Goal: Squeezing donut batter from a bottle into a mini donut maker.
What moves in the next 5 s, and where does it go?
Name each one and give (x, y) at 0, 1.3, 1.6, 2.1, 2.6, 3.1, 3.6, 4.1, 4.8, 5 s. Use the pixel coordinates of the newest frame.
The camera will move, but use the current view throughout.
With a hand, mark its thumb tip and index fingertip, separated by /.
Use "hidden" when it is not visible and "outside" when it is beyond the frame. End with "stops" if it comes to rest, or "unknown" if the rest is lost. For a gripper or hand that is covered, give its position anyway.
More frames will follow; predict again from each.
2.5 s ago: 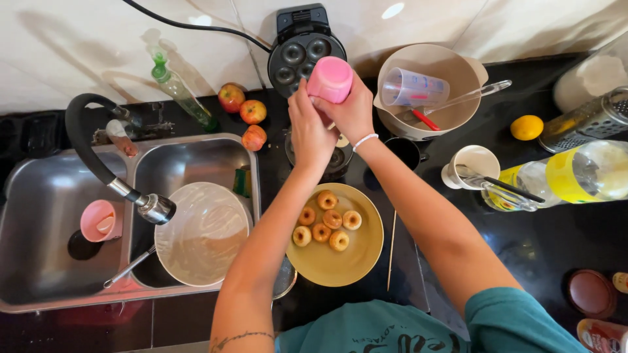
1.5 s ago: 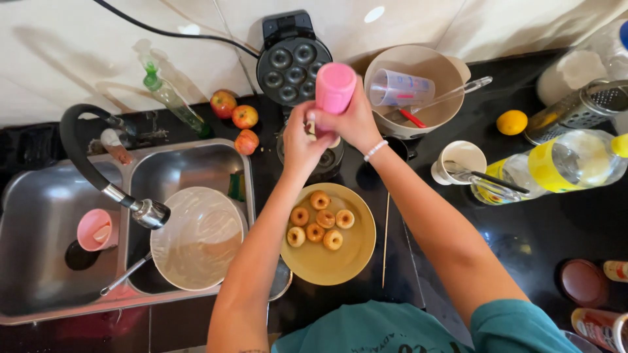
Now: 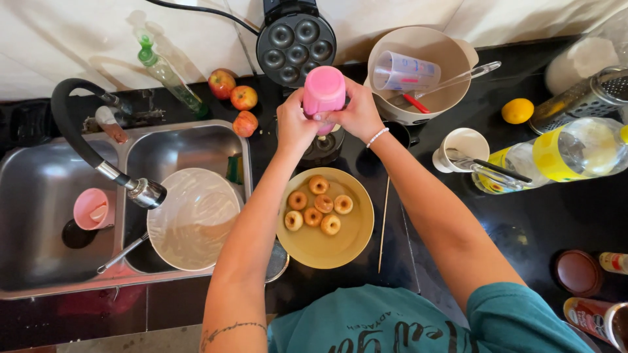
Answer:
pink squeeze bottle: (324, 96) (331, 100) (335, 96) (336, 88) (330, 89) (329, 95) (334, 96) (338, 88) (330, 86) (329, 88)
left hand: (322, 116)/(317, 100) (329, 121)/(324, 110) (333, 117)/(328, 107) (332, 109)/(326, 98) (327, 110)/(321, 97) (324, 119)/(321, 105) (330, 118)/(325, 106) (333, 109)/(328, 98) (325, 108)/(321, 94) (323, 110)/(319, 97)
right hand: (315, 114)/(324, 83) (326, 121)/(333, 95) (328, 118)/(336, 92) (328, 109)/(338, 83) (323, 109)/(333, 85) (321, 116)/(330, 92) (328, 117)/(335, 93) (332, 109)/(340, 86) (322, 106)/(332, 81) (319, 109)/(328, 85)

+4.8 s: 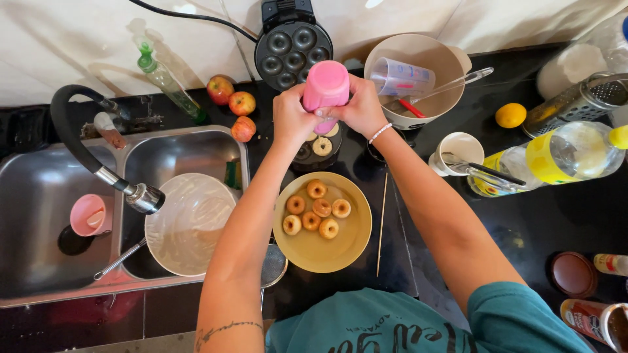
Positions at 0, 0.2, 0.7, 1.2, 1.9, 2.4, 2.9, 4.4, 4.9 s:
pink squeeze bottle: (326, 92) (325, 95) (321, 103) (305, 94) (290, 106) (291, 105) (297, 108) (305, 104) (308, 103)
left hand: (321, 114)/(317, 100) (319, 116)/(315, 103) (322, 127)/(312, 103) (326, 114)/(294, 87) (298, 126)/(284, 103) (309, 133)/(273, 101) (300, 137)/(285, 109) (296, 123)/(290, 116) (302, 123)/(295, 116)
right hand: (319, 112)/(328, 87) (315, 115)/(324, 91) (311, 125)/(321, 96) (301, 122)/(312, 97) (286, 129)/(288, 99) (282, 136)/(291, 92) (288, 137)/(295, 107) (295, 127)/(303, 103) (299, 126)/(307, 100)

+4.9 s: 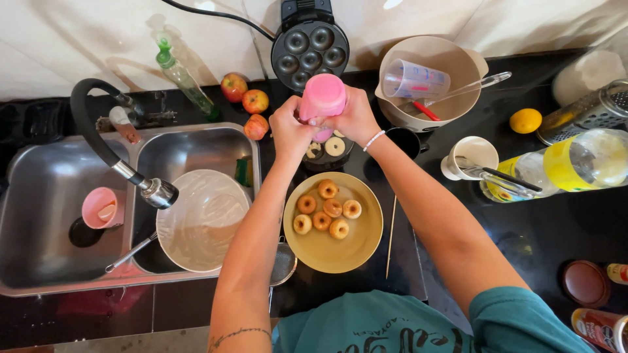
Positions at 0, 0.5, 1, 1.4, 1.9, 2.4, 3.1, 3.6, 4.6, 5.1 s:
pink squeeze bottle: (323, 101) (321, 103) (314, 103) (314, 100) (318, 97) (319, 98) (314, 96) (318, 94) (319, 99) (301, 73)
left hand: (316, 120)/(309, 113) (316, 123)/(308, 116) (308, 124)/(300, 118) (307, 121)/(298, 114) (312, 114)/(303, 109) (313, 117)/(305, 113) (307, 117)/(298, 111) (311, 114)/(301, 109) (315, 126)/(306, 106) (320, 107)/(301, 82)
right hand: (313, 123)/(321, 98) (313, 125)/(320, 100) (307, 126)/(314, 102) (301, 122)/(311, 97) (309, 118)/(317, 95) (314, 118)/(319, 96) (304, 118)/(310, 94) (310, 115)/(316, 91) (311, 120)/(318, 94) (301, 105)/(302, 71)

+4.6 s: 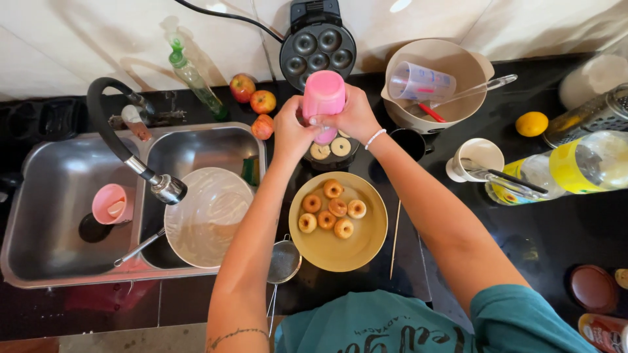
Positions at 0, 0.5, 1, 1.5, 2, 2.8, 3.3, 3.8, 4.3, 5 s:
pink squeeze bottle: (324, 100) (306, 74) (305, 80) (304, 86) (299, 89) (303, 92) (306, 92) (310, 91) (312, 86) (308, 86)
left hand: (319, 126)/(310, 107) (324, 108)/(306, 83) (317, 115)/(303, 80) (314, 119)/(293, 83) (309, 115)/(292, 90) (302, 112)/(294, 97) (304, 114)/(295, 98) (308, 113)/(302, 98) (310, 108)/(303, 94) (305, 107)/(296, 95)
right hand: (316, 121)/(322, 96) (306, 106)/(307, 73) (298, 115)/(299, 72) (298, 115)/(302, 77) (295, 114)/(301, 84) (298, 112)/(307, 92) (300, 112)/(309, 93) (308, 113)/(316, 92) (307, 107)/(317, 86) (301, 107)/(310, 86)

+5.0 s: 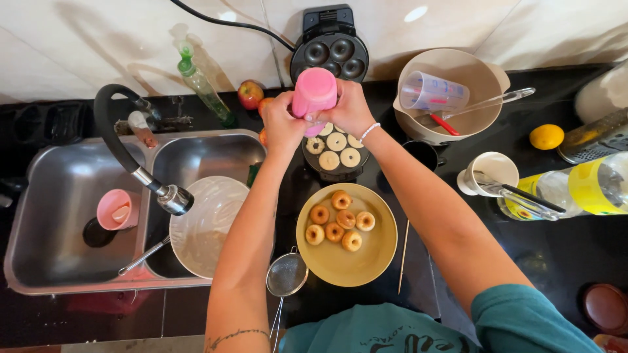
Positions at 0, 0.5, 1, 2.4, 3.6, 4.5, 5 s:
pink squeeze bottle: (315, 96) (316, 100) (324, 95) (318, 96) (355, 97) (413, 131) (449, 204)
left hand: (312, 116)/(303, 104) (314, 122)/(305, 109) (321, 116)/(313, 104) (316, 117)/(307, 107) (340, 120)/(335, 74) (304, 3)/outside outside
right hand: (308, 117)/(318, 95) (312, 121)/(321, 102) (318, 117)/(328, 96) (313, 118)/(321, 95) (346, 113)/(357, 97) (422, 136)/(394, 131) (445, 199)/(421, 190)

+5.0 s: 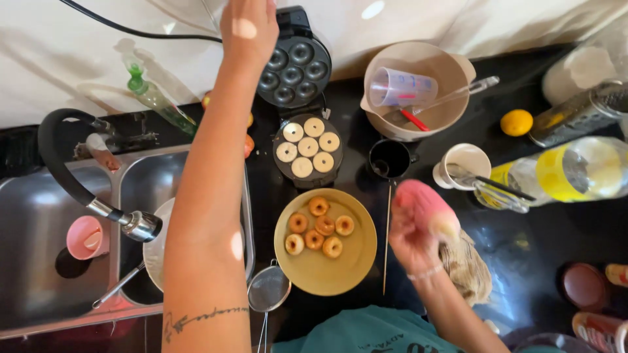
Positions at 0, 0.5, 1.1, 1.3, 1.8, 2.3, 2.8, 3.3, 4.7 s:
pink squeeze bottle: (426, 209) (420, 211) (432, 192) (420, 191) (412, 181) (403, 177) (403, 183) stops
black mini donut maker lid: (293, 70) (296, 65) (297, 64) (307, 65) (317, 67) (315, 77) (309, 93) (306, 118) (307, 135)
left hand: outside (277, 13)/(273, 17) (275, 21)/(274, 14) (284, 27)/(283, 13) (286, 37)/(292, 27) (297, 74)/(297, 60) (298, 103)/(295, 93) (315, 157)/(309, 140) (299, 201)/(288, 197)
right hand: (421, 203)/(398, 196) (425, 207)/(401, 205) (438, 197)/(410, 187) (430, 196)/(397, 187) (432, 185)/(393, 180) (412, 180)/(383, 179) (348, 164)/(344, 152) (335, 153)/(335, 133) (342, 196)/(349, 184)

